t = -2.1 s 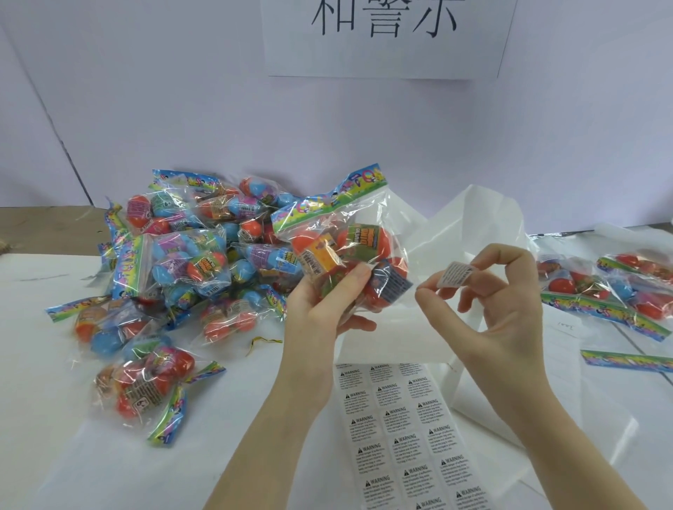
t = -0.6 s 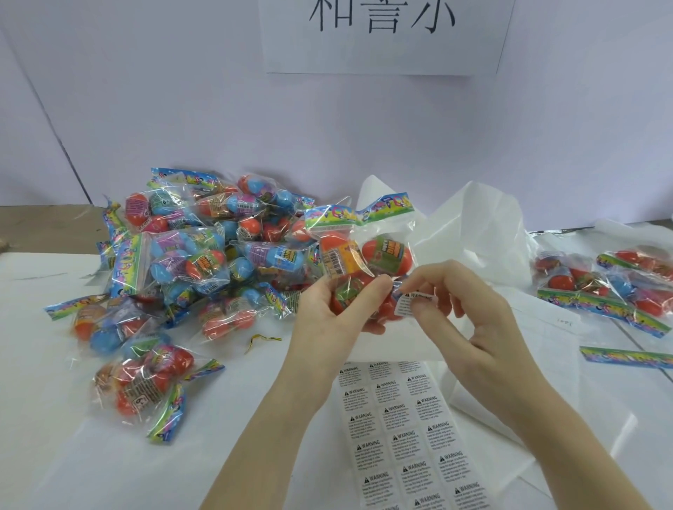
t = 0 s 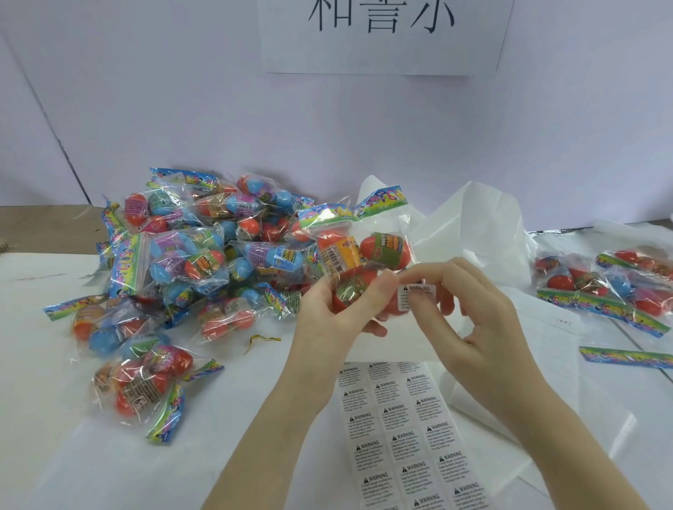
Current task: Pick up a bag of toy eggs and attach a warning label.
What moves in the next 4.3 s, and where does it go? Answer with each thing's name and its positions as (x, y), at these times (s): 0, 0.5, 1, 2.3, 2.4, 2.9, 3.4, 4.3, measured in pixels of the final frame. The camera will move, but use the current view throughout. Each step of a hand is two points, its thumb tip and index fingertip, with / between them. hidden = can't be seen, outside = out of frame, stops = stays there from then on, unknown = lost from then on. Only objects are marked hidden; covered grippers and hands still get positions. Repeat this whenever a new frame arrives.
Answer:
clear bag of red toy eggs: (360, 263) (358, 257) (364, 259) (367, 263) (366, 263) (372, 260) (664, 180) hidden
small white warning label: (415, 297) (400, 293) (405, 297) (405, 302) (404, 302) (409, 304) hidden hidden
left hand: (413, 279)/(393, 276) (394, 283)/(401, 276) (398, 289)/(396, 289) (409, 310)/(385, 294) (409, 311)/(385, 292) (403, 282)/(395, 279) (292, 248)/(284, 253) (214, 267)/(176, 261)
right hand: (407, 293)/(394, 278) (405, 290)/(379, 296) (419, 281)/(384, 299) (415, 282)/(381, 300) (417, 284)/(383, 300) (407, 296)/(389, 284) (519, 228)/(491, 209) (384, 305)/(379, 292)

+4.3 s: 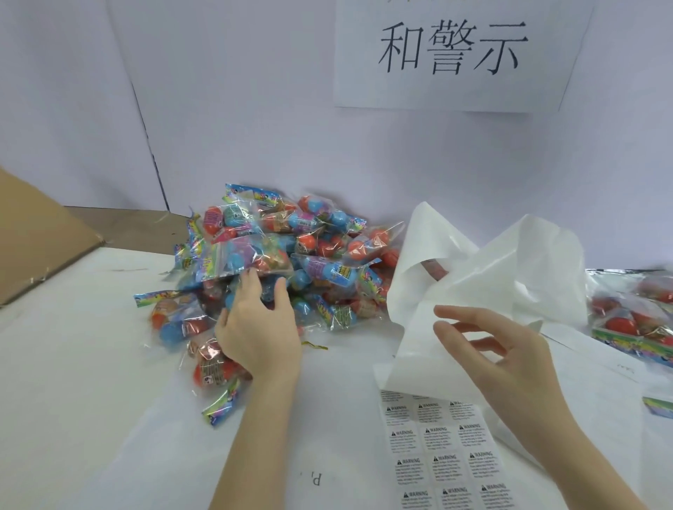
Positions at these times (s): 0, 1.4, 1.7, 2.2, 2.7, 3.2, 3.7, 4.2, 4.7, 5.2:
clear bag of mostly blue toy eggs: (244, 258) (452, 287) (456, 306) (472, 281) (424, 271) (434, 271) (437, 281) (442, 283) (462, 277) (415, 280)
left hand: (276, 275)/(244, 267) (445, 309)/(419, 287) (486, 343)/(469, 328) (477, 297)/(416, 260) (455, 293)/(436, 279) (465, 313)/(433, 276) (461, 318)/(436, 281) (458, 318)/(441, 290) (433, 297)/(461, 294) (432, 285)/(436, 277)
right hand: (434, 326)/(431, 313) (456, 343)/(443, 317) (459, 368)/(434, 322) (473, 306)/(471, 297) (418, 351)/(419, 308) (441, 312)/(466, 277) (467, 296)/(476, 301) (488, 301)/(490, 304) (506, 281)/(521, 272) (436, 315)/(442, 312)

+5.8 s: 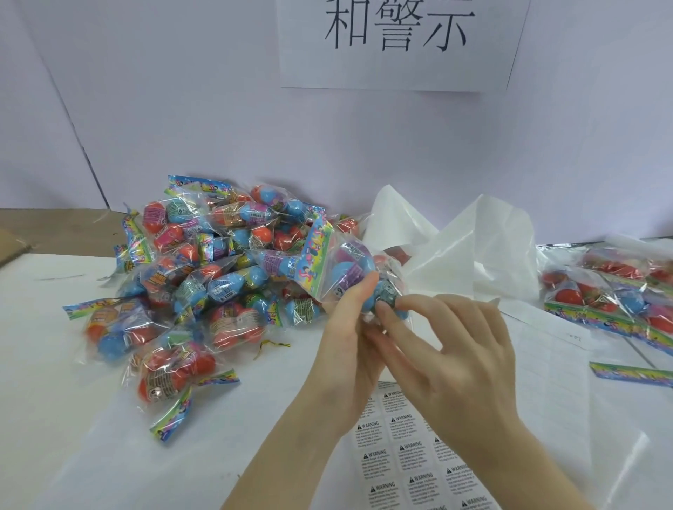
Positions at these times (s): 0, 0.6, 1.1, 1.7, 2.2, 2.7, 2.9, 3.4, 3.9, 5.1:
clear bag of mostly blue toy eggs: (355, 276) (401, 249) (372, 266) (356, 261) (326, 252) (336, 257) (336, 252) (316, 261) (306, 263) (310, 258)
small white warning label: hidden hidden hidden hidden hidden hidden hidden (428, 335) (413, 306) (418, 307)
long strip of warning labels: (402, 428) (402, 428) (402, 428) (402, 428) (402, 428) (408, 398) (418, 383) (403, 372) (398, 358) (395, 354)
left hand: (380, 275)/(404, 284) (417, 286)/(348, 252) (414, 317)/(399, 287) (396, 305)/(382, 279) (358, 275)/(348, 261) (371, 284)/(362, 273) (386, 286)/(369, 274) (347, 264)/(346, 248) (330, 257)/(330, 249) (340, 261)/(335, 245)
right hand: (382, 309)/(384, 297) (448, 281)/(442, 275) (426, 303)/(406, 281) (433, 279)/(440, 294) (396, 382)/(430, 273) (414, 327)/(452, 258) (420, 314)/(457, 258) (423, 324)/(454, 243) (404, 315)/(409, 280) (423, 295)/(423, 288)

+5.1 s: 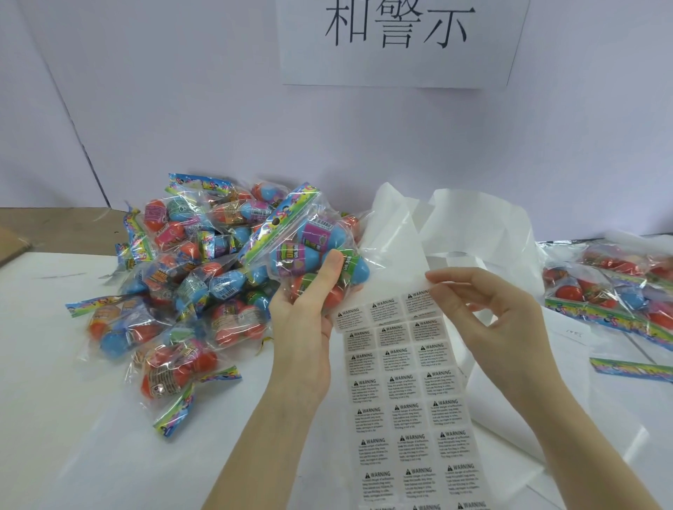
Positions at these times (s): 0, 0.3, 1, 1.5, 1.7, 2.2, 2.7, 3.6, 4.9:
clear bag of mostly blue toy eggs: (311, 254) (309, 255) (312, 256) (296, 259) (282, 254) (359, 258) (367, 264) (353, 252) (366, 262)
small white warning label: (419, 303) (418, 305) (418, 303) (409, 306) (420, 286) (453, 227) (455, 233) (475, 230) (411, 303)
long strip of warning labels: (396, 349) (393, 348) (396, 346) (391, 346) (376, 352) (398, 418) stops
left hand: (342, 257)/(336, 242) (337, 255)/(332, 244) (337, 256)/(336, 242) (326, 252)/(320, 246) (317, 251)/(310, 252) (395, 297)/(389, 288) (407, 306)/(388, 294) (404, 281)/(375, 280) (388, 297)/(385, 298)
right hand: (424, 291)/(423, 284) (430, 294)/(420, 286) (422, 299)/(431, 284) (415, 301)/(418, 301) (414, 305)/(426, 286) (429, 300)/(453, 233) (429, 298)/(459, 241) (441, 287)/(466, 246) (416, 308)/(418, 296)

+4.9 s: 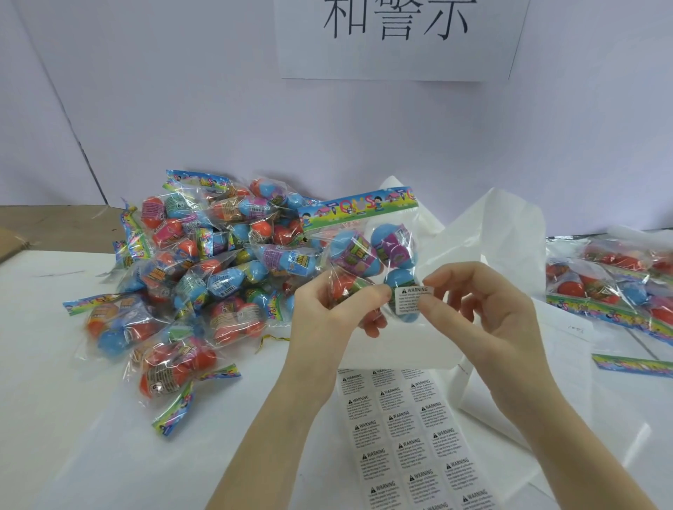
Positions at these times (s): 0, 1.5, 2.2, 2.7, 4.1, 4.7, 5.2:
clear bag of mostly blue toy eggs: (366, 259) (371, 262) (371, 262) (371, 261) (602, 304) stops
small white warning label: (412, 300) (417, 306) (417, 302) (411, 294) (572, 272) stops
clear bag of red and blue toy eggs: (168, 264) (168, 264) (168, 264) (168, 264) (168, 264) (178, 281) (168, 279)
clear bag of mostly blue toy eggs: (222, 283) (222, 283) (222, 283) (222, 283) (222, 283) (239, 288) (239, 263)
left hand: (388, 294)/(385, 294) (414, 305)/(410, 294) (415, 302)/(406, 302) (433, 317)/(407, 302) (282, 303)/(226, 273) (241, 295)/(204, 282) (222, 262)/(206, 254)
right hand: (417, 305)/(419, 293) (425, 287)/(393, 303) (431, 284)/(398, 298) (423, 294)/(402, 302) (398, 312)/(404, 277) (381, 328)/(378, 312) (382, 327)/(378, 314)

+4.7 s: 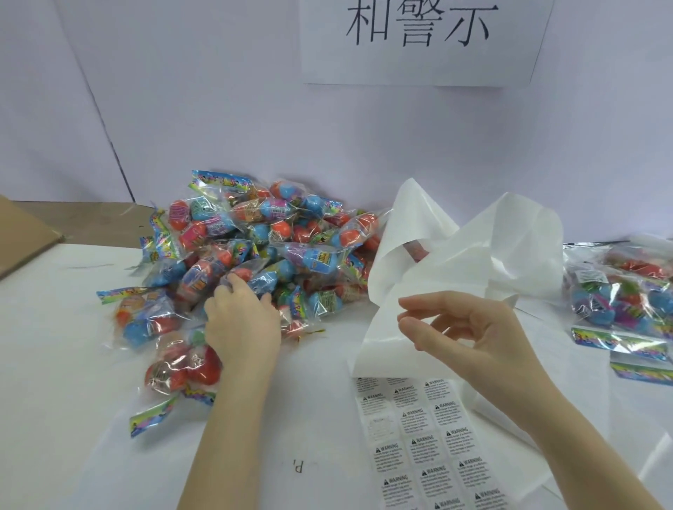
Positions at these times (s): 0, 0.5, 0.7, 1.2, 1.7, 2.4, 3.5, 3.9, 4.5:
clear bag of red and blue toy eggs: (207, 273) (202, 270) (248, 224) (301, 256) (304, 242) (416, 271) (462, 300) (462, 304) (421, 318)
clear bag of mostly blue toy eggs: (263, 282) (266, 258) (305, 237) (350, 278) (318, 339) stops
left hand: (261, 291)/(226, 278) (245, 258)/(230, 250) (271, 244)/(259, 231) (341, 319)/(296, 233) (318, 270)/(316, 242) (430, 310)/(421, 289) (476, 342)/(452, 328) (477, 326)/(458, 324) (398, 290)/(408, 302)
right hand: (397, 325)/(395, 309) (399, 324)/(395, 311) (400, 318)/(398, 312) (404, 314)/(398, 298) (408, 298)/(418, 268) (433, 312)/(437, 281) (467, 290)/(451, 290) (469, 290)/(456, 297) (444, 310)/(424, 308)

